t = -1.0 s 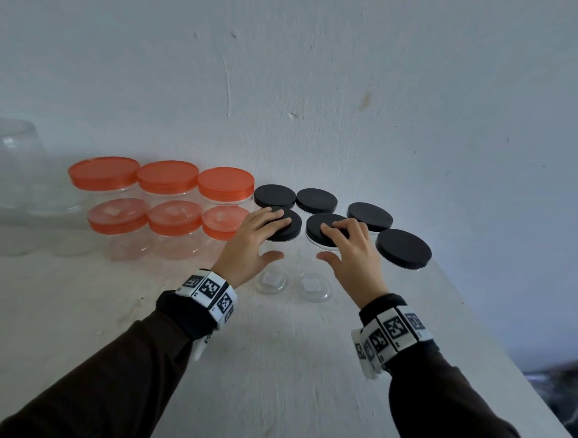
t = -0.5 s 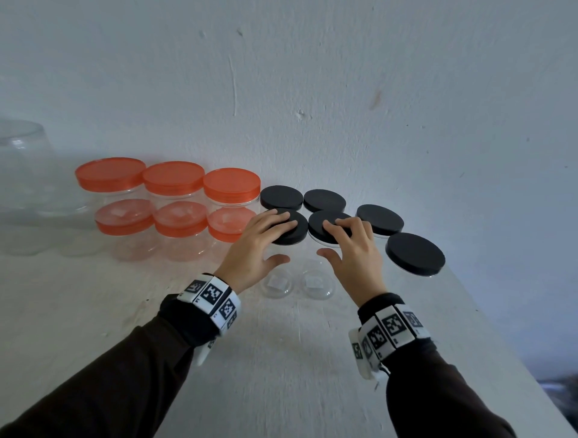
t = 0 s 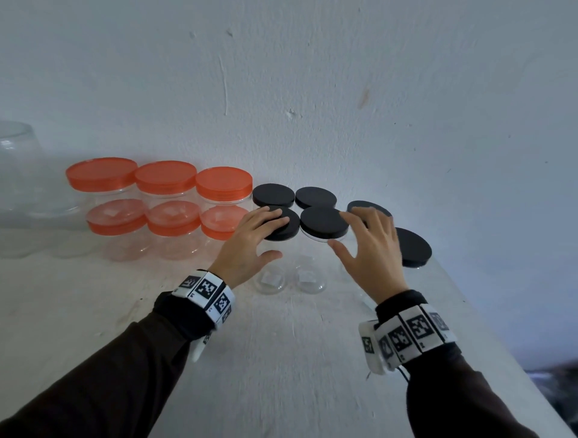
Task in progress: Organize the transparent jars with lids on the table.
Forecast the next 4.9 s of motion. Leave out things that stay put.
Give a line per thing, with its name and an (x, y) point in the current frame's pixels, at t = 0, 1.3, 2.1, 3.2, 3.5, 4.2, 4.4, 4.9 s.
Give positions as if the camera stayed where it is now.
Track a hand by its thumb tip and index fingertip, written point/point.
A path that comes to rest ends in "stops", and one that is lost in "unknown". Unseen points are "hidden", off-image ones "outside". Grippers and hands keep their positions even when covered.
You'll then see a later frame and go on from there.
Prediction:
clear jar with black lid: (404, 266) (404, 266) (404, 266) (404, 266) (404, 266) (340, 298) (341, 297) (370, 258)
clear jar with black lid: (366, 224) (366, 224) (354, 220) (350, 218) (350, 219) (357, 212) stops
left hand: (281, 250)/(284, 215) (286, 250)/(284, 216) (288, 247)/(285, 216) (288, 248)/(286, 216) (288, 247)/(286, 215) (285, 252)/(249, 202) (281, 252)/(252, 214) (283, 252)/(262, 220)
right hand: (330, 237)/(343, 217) (381, 230)/(387, 209) (355, 225)/(360, 198) (351, 224)/(355, 196) (352, 224)/(356, 197) (341, 306)/(326, 251) (341, 310)/(332, 256) (366, 260)/(400, 223)

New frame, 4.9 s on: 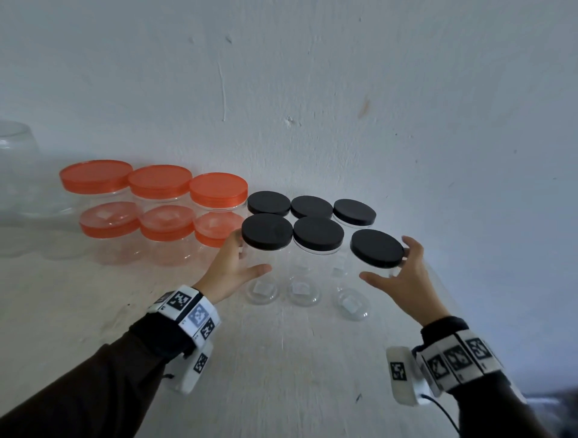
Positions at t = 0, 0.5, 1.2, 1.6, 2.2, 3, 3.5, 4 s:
clear jar with black lid: (366, 273) (357, 266) stops
left hand: (275, 263)/(255, 229) (278, 264)/(254, 225) (273, 252)/(245, 199) (285, 269)/(283, 200) (286, 265)/(284, 203) (291, 262)/(296, 209) stops
right hand: (361, 275)/(398, 238) (354, 265)/(377, 246) (348, 255)/(374, 208) (321, 277)/(316, 209) (317, 271)/(317, 208) (331, 266)/(346, 207) (330, 265)/(340, 212) (329, 264)/(342, 212)

